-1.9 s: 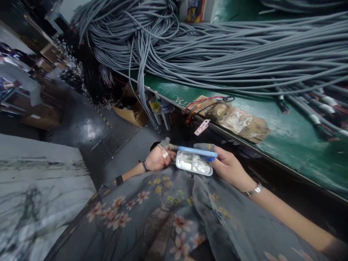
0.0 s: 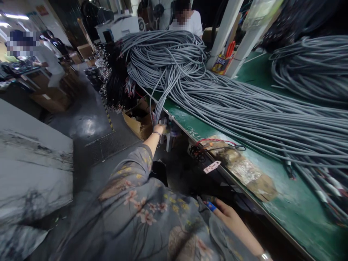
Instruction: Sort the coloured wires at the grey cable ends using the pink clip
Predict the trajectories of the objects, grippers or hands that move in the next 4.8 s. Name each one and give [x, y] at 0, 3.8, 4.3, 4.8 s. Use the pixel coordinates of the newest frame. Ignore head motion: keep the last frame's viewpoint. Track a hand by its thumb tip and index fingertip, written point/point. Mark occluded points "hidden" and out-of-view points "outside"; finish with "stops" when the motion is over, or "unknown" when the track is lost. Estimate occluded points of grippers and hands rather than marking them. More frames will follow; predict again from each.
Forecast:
bunch of grey cables with coloured wire ends: [158, 112] [166, 105] stops
left hand: [165, 125]/[166, 126] [200, 119]/[203, 112] [204, 114]/[205, 108] [204, 113]/[205, 108]

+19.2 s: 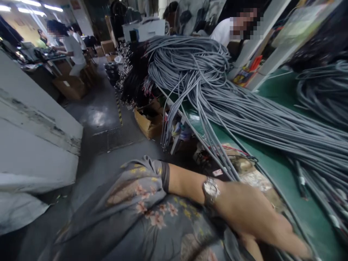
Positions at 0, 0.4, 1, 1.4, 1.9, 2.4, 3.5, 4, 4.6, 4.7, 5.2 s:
bunch of grey cables with coloured wire ends: [224, 163] [183, 163] [190, 161] [189, 176] [188, 175] [182, 161] [183, 168] [195, 192] [198, 190] [196, 187] [192, 173]
single grey cable: [269, 178] [284, 177] stops
left hand: [263, 222]/[271, 237] [199, 187]/[187, 186] [205, 175]/[192, 180] [201, 199]/[196, 194] [204, 195]/[196, 197] [196, 169]/[200, 177] [202, 177]/[194, 183] [194, 194]/[195, 191] [201, 199]/[201, 199] [201, 199]/[202, 200] [210, 185]/[195, 188]

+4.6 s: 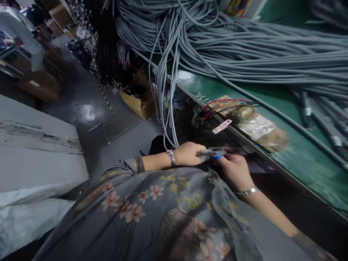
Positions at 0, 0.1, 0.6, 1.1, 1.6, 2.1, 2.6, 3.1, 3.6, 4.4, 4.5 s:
bunch of grey cables with coloured wire ends: [198, 154] [196, 152] [190, 139] [190, 138] [191, 137] [191, 137] [188, 136] [187, 134] [185, 131] [199, 123] [199, 123]
left hand: [203, 160]/[203, 161] [203, 160]/[204, 161] [210, 146]/[196, 152] [210, 141]/[198, 149] [211, 145]/[197, 149] [210, 143]/[194, 149] [208, 141]/[194, 145] [206, 138]/[195, 147] [206, 136]/[192, 145] [211, 132]/[205, 135] [211, 132]/[205, 135]
right hand: [209, 150]/[209, 154] [204, 150]/[209, 155] [207, 144]/[204, 144] [209, 140]/[206, 144] [212, 136]/[205, 143] [203, 138]/[205, 144] [199, 137]/[202, 140] [205, 136]/[204, 142] [219, 133]/[216, 141] [236, 118]/[215, 126] [233, 116]/[212, 122]

